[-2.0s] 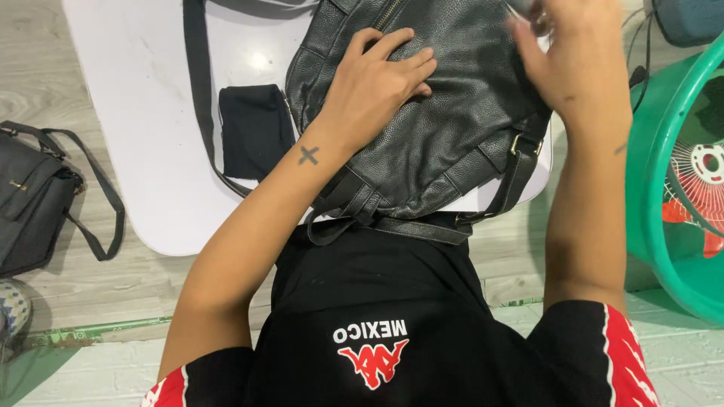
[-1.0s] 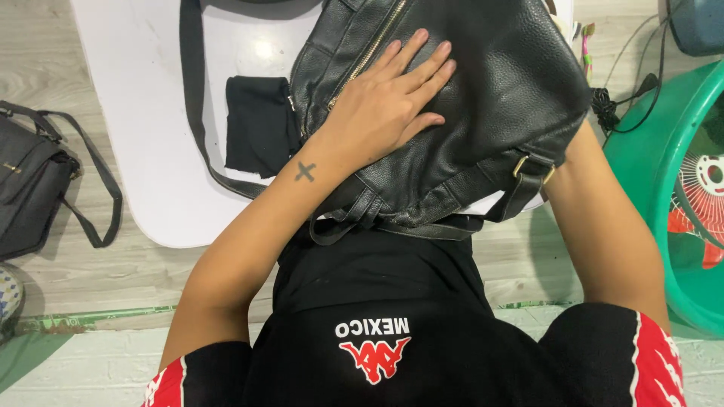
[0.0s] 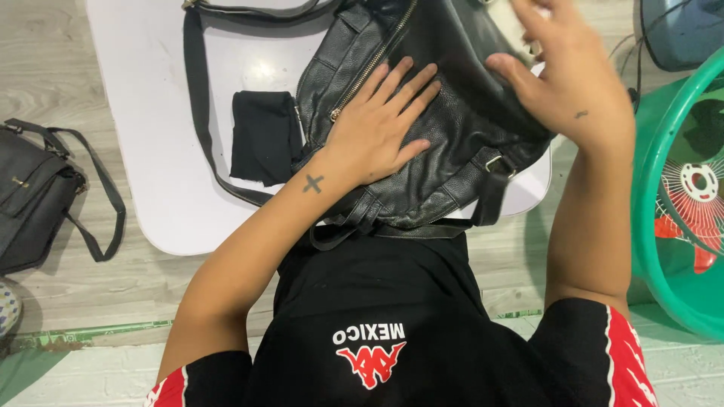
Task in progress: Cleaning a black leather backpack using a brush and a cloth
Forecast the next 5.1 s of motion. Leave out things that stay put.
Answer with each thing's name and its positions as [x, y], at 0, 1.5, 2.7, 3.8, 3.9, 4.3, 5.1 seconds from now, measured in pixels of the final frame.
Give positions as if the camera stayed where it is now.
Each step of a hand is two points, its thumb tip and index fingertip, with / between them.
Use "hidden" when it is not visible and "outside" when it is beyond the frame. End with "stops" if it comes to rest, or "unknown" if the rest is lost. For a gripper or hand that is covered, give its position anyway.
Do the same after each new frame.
black leather backpack: [430, 107] [413, 116] [401, 119] [410, 110] [412, 110] [418, 114] [372, 128]
left hand: [432, 144]/[436, 84] [343, 136]/[340, 101] [342, 113]/[323, 87] [377, 101]/[392, 60] [375, 100]/[392, 62] [378, 104]/[383, 80] [352, 121]/[350, 130]
right hand: [494, 60]/[499, 3] [404, 130]/[382, 81] unknown

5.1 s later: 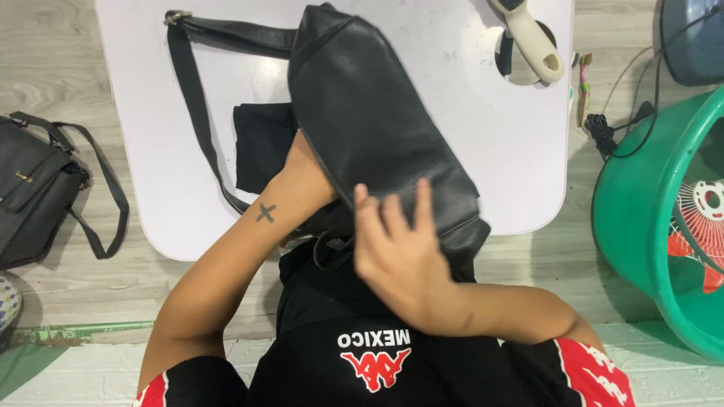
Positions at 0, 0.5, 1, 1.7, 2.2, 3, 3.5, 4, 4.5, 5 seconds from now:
black leather backpack: [385, 141] [425, 136] [436, 126] [437, 130] [436, 124] [436, 125] [440, 109] [450, 115] stops
black cloth: [264, 145] [264, 145] [264, 145] [264, 145] [264, 145] [264, 145] [264, 145] [268, 140] [262, 106] [234, 108]
cream and gray handled brush: [523, 28] [523, 28] [523, 28] [523, 28] [523, 28] hidden hidden hidden [574, 22] [619, 112]
left hand: [363, 132]/[361, 140] [390, 143]/[393, 97] [399, 169]/[391, 98] [395, 163]/[390, 105] [384, 93]/[384, 77] [391, 74]/[371, 97] [330, 146]/[311, 173] [287, 153]/[255, 106] [283, 129]/[267, 80] [357, 200]/[359, 166]
right hand: [374, 220]/[361, 187] [444, 56]/[442, 24] [461, 57]/[434, 76] [460, 72]/[464, 54] [504, 94]/[517, 32] [500, 42]/[472, 1] [502, 27]/outside outside [577, 30]/[577, 25] [559, 133]/[591, 89]

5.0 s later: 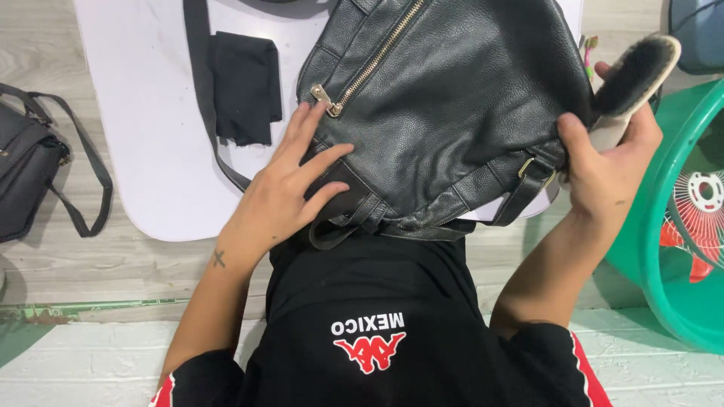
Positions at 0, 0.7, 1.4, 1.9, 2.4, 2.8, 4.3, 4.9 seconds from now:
black leather backpack: [447, 102] [408, 93] [411, 96] [405, 212] [418, 167] [436, 193] [470, 114] [680, 150]
cream and gray handled brush: [624, 96] [559, 84] [599, 117] [677, 183] [671, 119] [716, 86] hidden hidden
left hand: [347, 184]/[350, 149] [354, 214]/[353, 157] [337, 182]/[335, 166] outside/[37, 8] [288, 308]/[304, 205] [251, 257]/[266, 161] [420, 125]/[413, 54] [630, 79]/[679, 46]
right hand: [560, 117]/[597, 71] [537, 100]/[547, 102] [556, 152]/[575, 86] [622, 194]/[612, 170] [583, 121]/[613, 122] [612, 119]/[625, 141] outside [633, 111]/[609, 123]

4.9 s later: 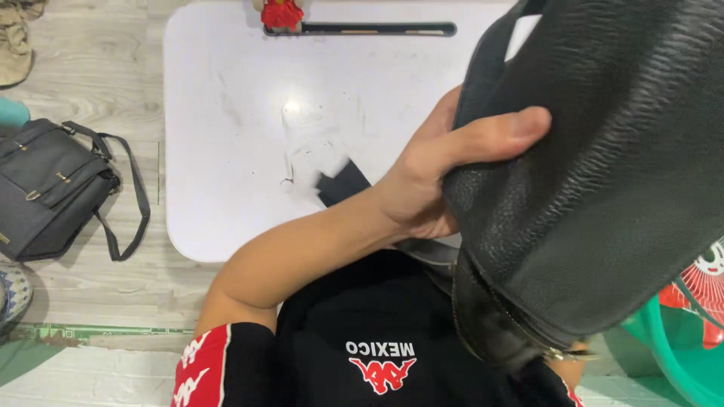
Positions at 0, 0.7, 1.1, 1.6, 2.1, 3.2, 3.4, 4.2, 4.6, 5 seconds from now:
black leather backpack: [594, 181] [409, 137] [405, 137] [405, 143] [427, 145] [401, 150] [400, 153] [399, 159] [395, 154] [388, 157]
black cloth: [343, 184] hidden hidden hidden [212, 135] [202, 142] stops
cream and gray handled brush: hidden [529, 152] [565, 148] [470, 143] [585, 147] [521, 157] [514, 173] [572, 147] [537, 161] [532, 180]
left hand: [531, 128]/[564, 111] [322, 119]/[300, 137] [326, 225]/[314, 236] [373, 251]/[348, 251] [202, 155]/[185, 160] [284, 157]/[272, 136] [332, 152]/[321, 104] [392, 180]/[396, 139] [314, 152]/[263, 122] [308, 141]/[280, 118]
right hand: [610, 170]/[591, 180] [505, 159]/[518, 118] [527, 164]/[538, 167] [433, 172]/[473, 169] [536, 173]/[541, 153] [498, 185]/[519, 162] [495, 184]/[517, 182] [547, 174]/[549, 163] [527, 180]/[549, 150] [512, 192]/[510, 163]

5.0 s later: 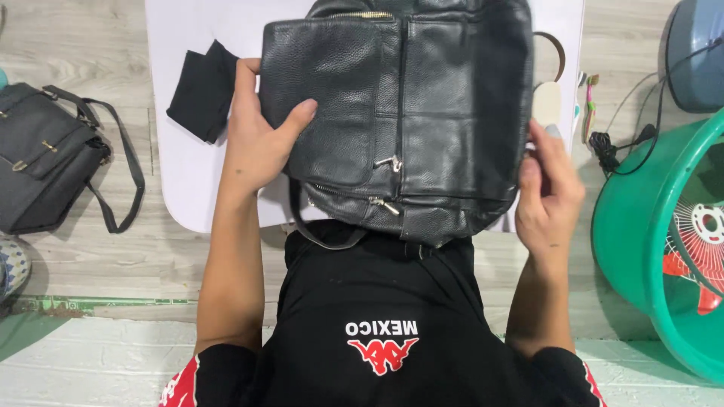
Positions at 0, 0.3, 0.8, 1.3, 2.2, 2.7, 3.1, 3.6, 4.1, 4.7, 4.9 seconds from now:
black leather backpack: [398, 119] [371, 105] [386, 118] [330, 113] [418, 116] [352, 135] [361, 132] [366, 125] [363, 119] [352, 108] [350, 107]
left hand: [311, 101]/[279, 74] [256, 91]/[254, 7] [220, 71]/outside outside [403, 121]/[387, 59] [226, 44]/[214, 23] [410, 209]/[399, 137] [399, 197]/[390, 126] [415, 248]/[418, 176] [387, 219]/[411, 168] [400, 244]/[404, 171]
right hand: [530, 156]/[529, 125] [468, 153]/[454, 141] [471, 147]/[462, 163] [481, 159]/[466, 116] [423, 157]/[409, 136] [427, 194]/[395, 180] [418, 187]/[420, 153] [424, 184]/[432, 137] [421, 147]/[439, 91] [404, 132]/[418, 68] [377, 141]/[397, 71]

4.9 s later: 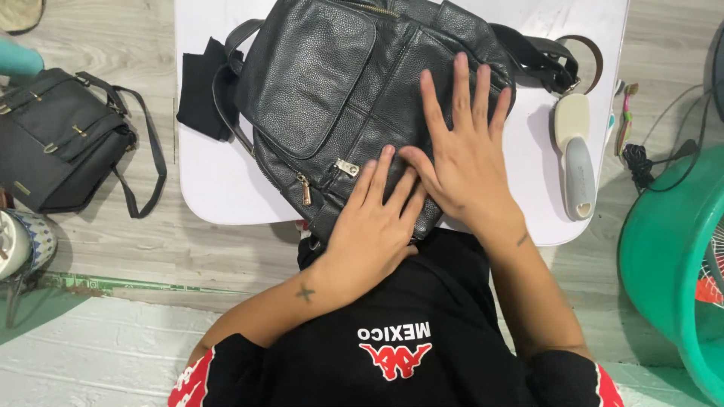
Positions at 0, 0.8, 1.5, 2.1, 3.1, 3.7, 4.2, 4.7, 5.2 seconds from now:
black cloth: [203, 90] [200, 73] [339, 146] [449, 204] [347, 138] stops
cream and gray handled brush: [575, 151] [575, 151] [575, 151] [565, 150] [418, 167] [473, 138] [477, 141] [404, 222] [437, 130]
left hand: [415, 252]/[425, 178] [223, 116]/[204, 56] [413, 154]/[445, 128] [443, 236]/[451, 180] [356, 175]/[348, 124] [353, 174]/[349, 130] [354, 173]/[351, 129] [335, 161]/[347, 127] [327, 161]/[343, 130]
right hand: [399, 145]/[425, 74] [398, 147]/[421, 88] [467, 161]/[456, 120] [562, 174]/[562, 120] [415, 193]/[396, 161] [476, 157]/[465, 121] [477, 162]/[464, 128] [408, 244]/[376, 212] [430, 153]/[414, 106]

